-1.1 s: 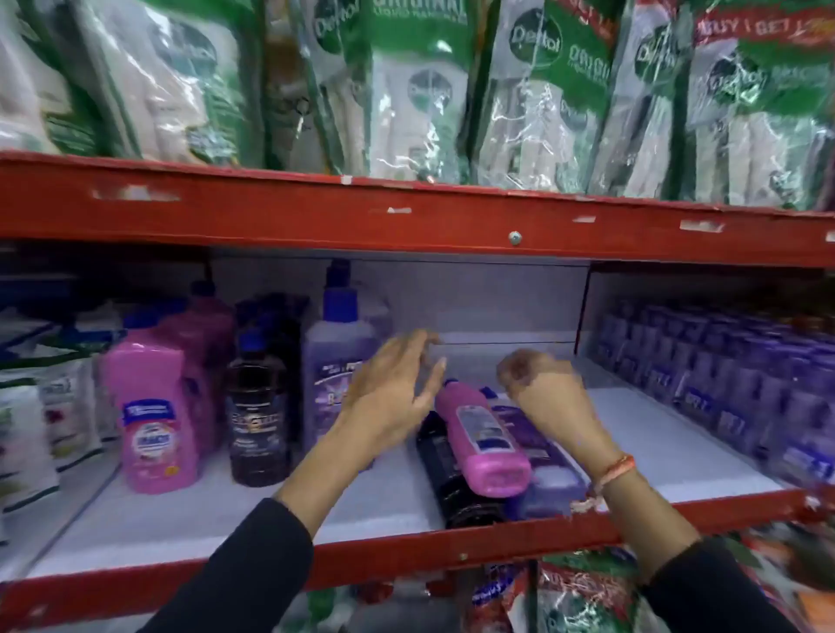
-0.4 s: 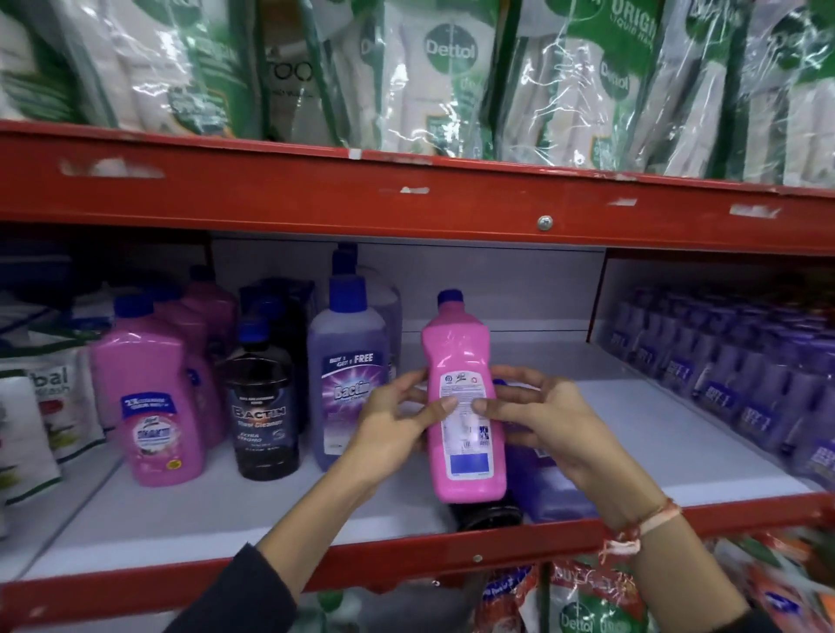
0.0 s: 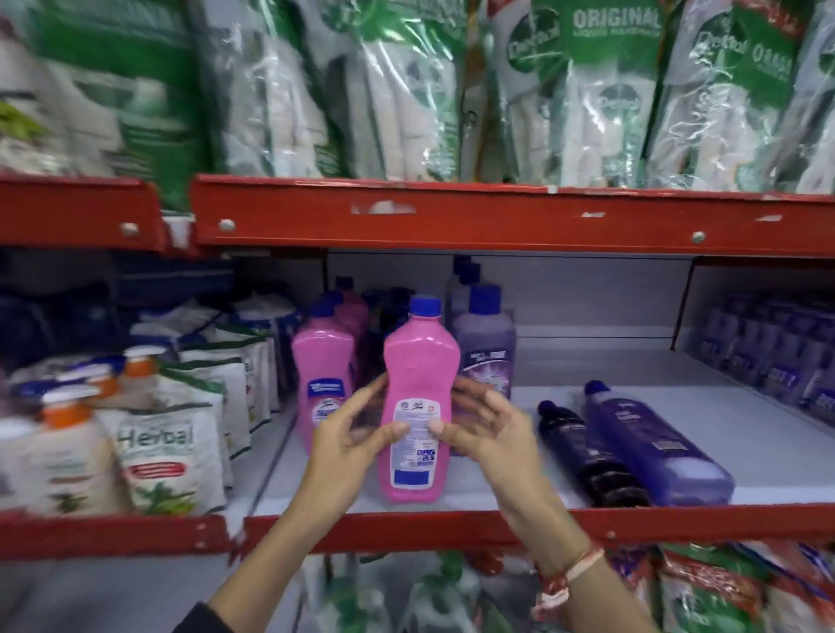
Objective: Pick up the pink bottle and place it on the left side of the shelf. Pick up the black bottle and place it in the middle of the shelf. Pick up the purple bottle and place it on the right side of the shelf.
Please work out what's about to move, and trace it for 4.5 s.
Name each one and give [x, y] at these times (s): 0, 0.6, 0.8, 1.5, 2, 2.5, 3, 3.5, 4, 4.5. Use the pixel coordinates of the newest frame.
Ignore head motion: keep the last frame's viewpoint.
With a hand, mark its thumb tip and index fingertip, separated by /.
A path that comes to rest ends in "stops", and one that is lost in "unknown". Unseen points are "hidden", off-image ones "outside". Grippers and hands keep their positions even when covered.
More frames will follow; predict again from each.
pink bottle with blue cap: [419, 402] [317, 417] [323, 418] [310, 408] stops
black bottle with blue cap: [590, 456] [590, 456] [590, 456] [590, 456] [590, 456] [577, 426] [429, 422] [423, 424] [413, 414] [414, 416]
left hand: [403, 429]/[393, 376] [283, 425]/[292, 409] [299, 445]/[295, 421] [304, 444]/[266, 384] [515, 439]/[523, 445] [578, 438]/[571, 413] [427, 444]/[414, 407] [428, 448]/[390, 389] [405, 447]/[378, 387] [587, 427]/[579, 409]
right hand: [432, 432]/[446, 386] [311, 458]/[336, 418] [284, 496]/[304, 446] [315, 460]/[339, 392] [593, 445]/[585, 431] [589, 432]/[583, 405] [443, 436]/[455, 404] [422, 474]/[419, 432] [421, 454]/[435, 402] [644, 409]/[651, 403]

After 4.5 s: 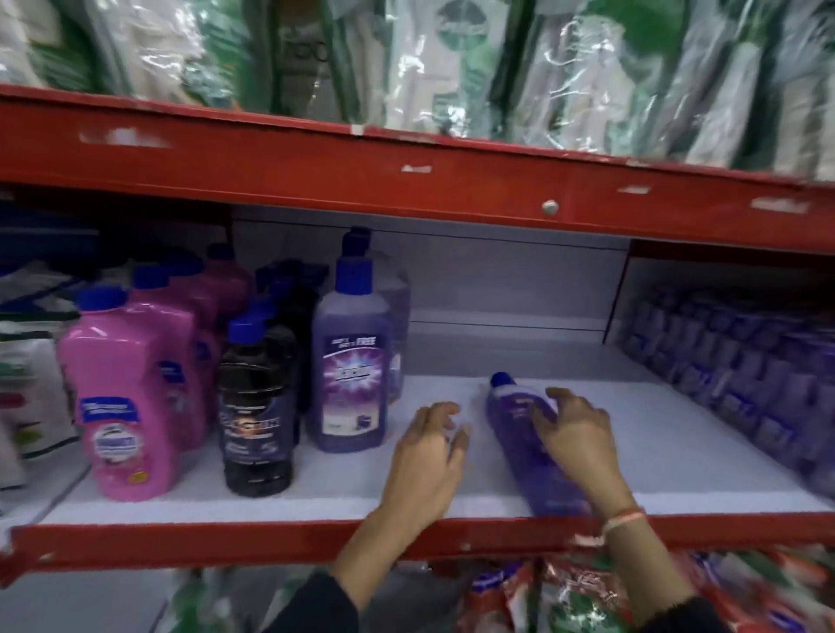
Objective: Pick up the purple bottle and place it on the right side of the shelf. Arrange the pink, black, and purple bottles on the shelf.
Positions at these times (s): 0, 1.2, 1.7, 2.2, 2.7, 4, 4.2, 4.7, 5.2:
pink bottle with blue cap: [117, 395] [117, 395] [117, 395] [117, 395] [109, 397] [70, 418] stops
black bottle with blue cap: [256, 410] [256, 410] [256, 410] [256, 410] [256, 410] [221, 427] [210, 435] [200, 438] [200, 438]
purple bottle with blue cap: [534, 446] [380, 395] [383, 396] [377, 386] [372, 388] stops
left hand: [462, 425]/[460, 405] [340, 418]/[340, 386] [388, 469]/[332, 374] [353, 445]/[317, 378] outside/[33, 354] [119, 448]/[162, 374] [66, 478]/[149, 386] [111, 473]/[137, 406] [339, 440]/[325, 383]
right hand: [535, 406]/[547, 400] [398, 410]/[424, 380] [387, 411]/[396, 385] [390, 412]/[417, 360] [50, 418]/[123, 352] [211, 442]/[254, 376] [224, 454]/[250, 387] [264, 456]/[280, 395] [377, 423]/[411, 365]

